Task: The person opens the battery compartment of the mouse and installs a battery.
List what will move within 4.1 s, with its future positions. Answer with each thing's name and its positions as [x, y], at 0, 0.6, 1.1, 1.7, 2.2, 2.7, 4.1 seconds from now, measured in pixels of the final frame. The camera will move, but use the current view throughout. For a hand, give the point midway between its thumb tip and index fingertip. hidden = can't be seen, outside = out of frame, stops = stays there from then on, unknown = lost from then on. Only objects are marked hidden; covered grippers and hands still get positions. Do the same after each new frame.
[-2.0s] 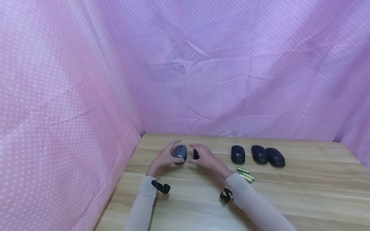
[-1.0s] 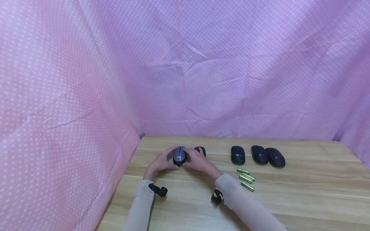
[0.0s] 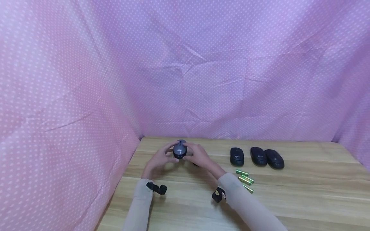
gray and black wireless mouse: [180, 150] [198, 140] [207, 139] [210, 142] stops
left hand: [177, 152] [194, 141] [203, 137] [207, 136] stops
right hand: [181, 152] [200, 140] [210, 139] [214, 136] stops

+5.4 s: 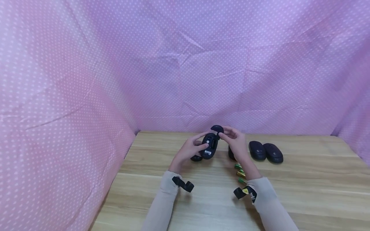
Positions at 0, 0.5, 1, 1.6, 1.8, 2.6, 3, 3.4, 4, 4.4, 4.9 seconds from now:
gray and black wireless mouse: [209, 146] [201, 140] stops
black battery cover: [217, 129] [217, 136] [213, 157] [213, 166] stops
left hand: [208, 139] [198, 133] [198, 132] [201, 134] [201, 134] stops
right hand: [220, 131] [219, 137] [214, 158] [214, 166] [213, 166] [213, 165] [219, 162] [236, 164] [244, 170] [243, 169] [243, 166]

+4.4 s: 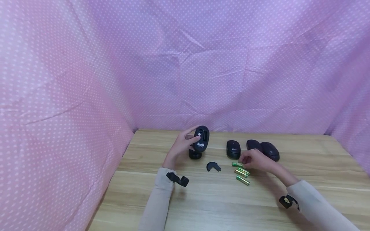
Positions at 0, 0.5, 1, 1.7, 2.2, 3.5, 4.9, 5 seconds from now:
gray and black wireless mouse: [201, 139] [201, 139] [202, 140] [203, 140] [206, 142] [208, 140] stops
green and gold AA battery: [238, 165] [238, 164] [231, 147] [216, 133] [212, 134] [212, 137] stops
left hand: [198, 132] [198, 132] [198, 133] [201, 134] [203, 135] [206, 133] [209, 134] [209, 134]
right hand: [241, 167] [242, 164] [235, 147] [219, 129] [215, 131] stops

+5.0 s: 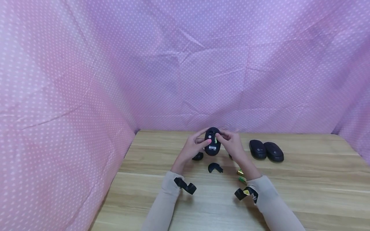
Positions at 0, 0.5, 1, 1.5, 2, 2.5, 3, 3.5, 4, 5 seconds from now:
gray and black wireless mouse: [212, 141] [211, 143] [203, 139] [201, 137] [202, 138] [202, 139] [203, 139] [203, 140] [204, 141] [209, 144]
black battery cover: [215, 167] [215, 167] [215, 167] [215, 167] [213, 167] [215, 169] [215, 164] [218, 142] [219, 130] [213, 130]
green and gold AA battery: [216, 139] [214, 141] [206, 135] [203, 134] [205, 135] [205, 135] [205, 136] [206, 137] [207, 137] [212, 142]
left hand: [210, 135] [207, 135] [199, 131] [196, 130] [197, 131] [197, 131] [198, 132] [199, 133] [200, 133] [205, 136]
right hand: [216, 133] [213, 135] [211, 144] [212, 162] [214, 169] [215, 170] [216, 169] [217, 146] [219, 131] [213, 133]

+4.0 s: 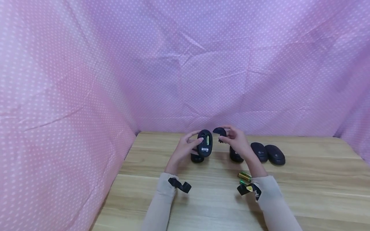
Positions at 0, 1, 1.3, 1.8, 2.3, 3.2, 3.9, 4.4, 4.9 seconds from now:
black battery cover: [220, 132] [214, 132] [213, 132] [213, 132] [212, 132] [210, 131] stops
right hand: [220, 133] [214, 136] [213, 135] [212, 132] [211, 132] [210, 135] stops

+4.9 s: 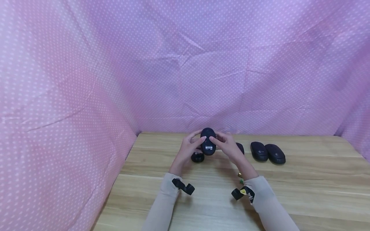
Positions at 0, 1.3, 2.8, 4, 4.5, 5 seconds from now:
gray and black wireless mouse: [208, 141] [208, 137] [207, 136] [198, 139] [188, 143] [181, 147]
left hand: [203, 135] [203, 140] [200, 134] [196, 141] [185, 146] [178, 150]
right hand: [209, 135] [213, 140] [212, 135] [201, 140] [191, 146] [183, 149]

